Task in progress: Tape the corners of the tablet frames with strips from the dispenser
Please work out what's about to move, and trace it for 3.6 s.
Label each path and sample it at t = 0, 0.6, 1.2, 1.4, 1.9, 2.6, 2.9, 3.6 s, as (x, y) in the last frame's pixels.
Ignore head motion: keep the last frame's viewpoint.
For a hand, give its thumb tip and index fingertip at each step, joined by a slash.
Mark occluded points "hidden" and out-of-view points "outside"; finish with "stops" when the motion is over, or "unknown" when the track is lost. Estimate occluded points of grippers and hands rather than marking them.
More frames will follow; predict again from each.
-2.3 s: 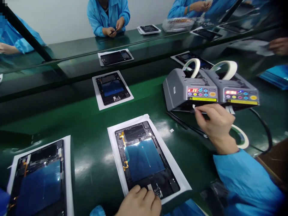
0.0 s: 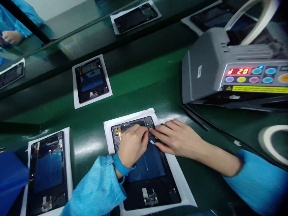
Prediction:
small white tape strip: (152, 142) (151, 128) (149, 128) (149, 128) (149, 126) (149, 128) (149, 128) hidden
small white tape strip: outside outside outside outside outside outside (225, 115) (117, 131)
left hand: (146, 132)/(147, 135) (146, 132)/(148, 134) (146, 132)/(148, 135) (146, 132)/(148, 135) (145, 130)/(147, 133) (144, 133)/(145, 134) (123, 146)/(121, 137) (123, 147)/(120, 135)
right hand: (156, 141)/(151, 130) (156, 128)/(153, 127) (154, 129)/(152, 128) (153, 129)/(152, 129) (159, 137)/(154, 130) outside unknown

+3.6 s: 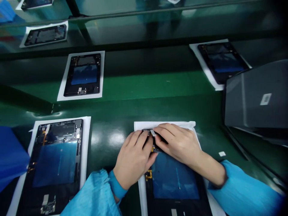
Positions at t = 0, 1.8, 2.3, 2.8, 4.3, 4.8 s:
black tablet frame on white sheet: (84, 75) (83, 88) (187, 194) (174, 188) (184, 187) (184, 187)
small white tape strip: (153, 133) (146, 144) hidden hidden hidden hidden
small white tape strip: hidden hidden hidden hidden outside (212, 147)
left hand: (156, 153)/(153, 138) (151, 155)/(147, 143) (152, 195)/(148, 167) (147, 188)/(138, 158) (161, 184)/(156, 164) (198, 148)/(196, 147)
right hand: (159, 134)/(155, 131) (97, 99)/(99, 100) unknown

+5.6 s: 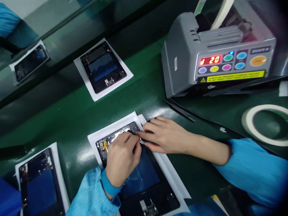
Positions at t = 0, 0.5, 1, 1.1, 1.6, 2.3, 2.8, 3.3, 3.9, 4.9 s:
small white tape strip: (142, 142) (142, 146) (142, 152) (140, 152) (135, 137) (134, 137) (134, 136) (137, 138) hidden hidden
small white tape strip: (284, 89) (284, 89) (284, 89) (284, 89) (284, 89) (284, 89) (284, 89) (279, 83) (105, 152) (102, 150)
left hand: (137, 141)/(140, 142) (134, 142)/(137, 143) (132, 141)/(135, 143) (131, 141)/(135, 143) (132, 141)/(135, 144) (131, 141)/(135, 144) (130, 139)/(133, 143) (131, 145)/(133, 145) (112, 165)/(106, 150) (113, 168)/(107, 154)
right hand: (145, 142)/(139, 134) (145, 146)/(139, 137) (144, 150)/(138, 140) (144, 149)/(139, 141) (140, 137)/(139, 136) (139, 137)/(139, 137) (144, 145)/(139, 136) (285, 94)/(282, 88) (110, 152)/(108, 149) (105, 150)/(107, 147)

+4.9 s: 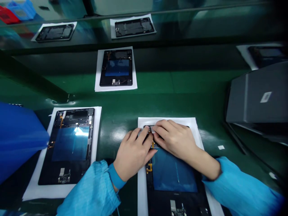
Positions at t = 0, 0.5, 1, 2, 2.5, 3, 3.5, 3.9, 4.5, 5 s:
black tablet frame on white sheet: (117, 68) (117, 68) (108, 72) (169, 171) (169, 166) (181, 168) stops
small white tape strip: hidden hidden hidden hidden outside outside outside outside (205, 146) (203, 146)
left hand: (155, 150)/(152, 135) (155, 150)/(153, 131) (156, 155)/(151, 135) (153, 140)/(147, 128) (156, 138)/(145, 126) (157, 138)/(144, 125) (156, 138)/(145, 125) (157, 137)/(146, 125) (193, 148)/(187, 145) (192, 140)/(187, 142)
right hand: (156, 130)/(155, 130) (160, 139)/(154, 134) (112, 90)/(113, 89) unknown

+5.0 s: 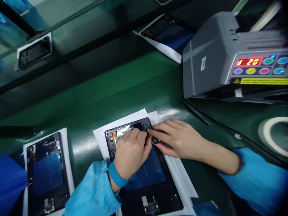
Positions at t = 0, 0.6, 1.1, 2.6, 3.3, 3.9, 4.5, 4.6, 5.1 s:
small white tape strip: (153, 143) (151, 148) (151, 146) (148, 130) stops
small white tape strip: outside outside outside outside outside outside (228, 143) (181, 153) (111, 136)
left hand: (148, 137)/(145, 140) (144, 136)/(144, 138) (144, 136)/(144, 139) (143, 135)/(143, 138) (142, 135)/(142, 138) (142, 133)/(142, 135) (119, 156)/(117, 148) (117, 154)/(113, 143) (115, 152)/(114, 140)
right hand: (157, 142)/(149, 132) (156, 145)/(149, 134) (155, 145)/(149, 136) (151, 131)/(150, 131) (151, 136)/(147, 131) outside (235, 149)/(231, 148) (190, 157)/(182, 156) (114, 136)/(111, 134)

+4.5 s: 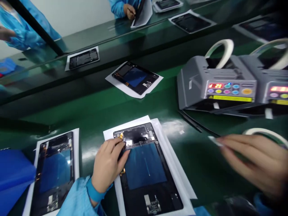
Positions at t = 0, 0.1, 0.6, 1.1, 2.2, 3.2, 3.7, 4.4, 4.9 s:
black tablet frame on white sheet: (135, 77) (135, 77) (135, 77) (135, 77) (135, 77) (103, 95) (111, 139) (135, 187) (139, 186)
small white tape strip: (215, 141) (178, 147) (117, 135) (117, 136) (119, 136) (117, 140) hidden hidden hidden
left hand: (128, 150)/(126, 144) (125, 150)/(122, 141) (123, 150)/(122, 139) (122, 150)/(122, 140) (122, 151)/(120, 140) (123, 154)/(121, 142) (96, 139)/(104, 133) (108, 143)/(102, 128) (104, 141)/(102, 129)
right hand: (221, 147)/(218, 145) (186, 150)/(180, 149) (123, 134)/(121, 133) (123, 136)/(122, 135) (126, 142)/(122, 138) (122, 101)/(124, 101) unknown

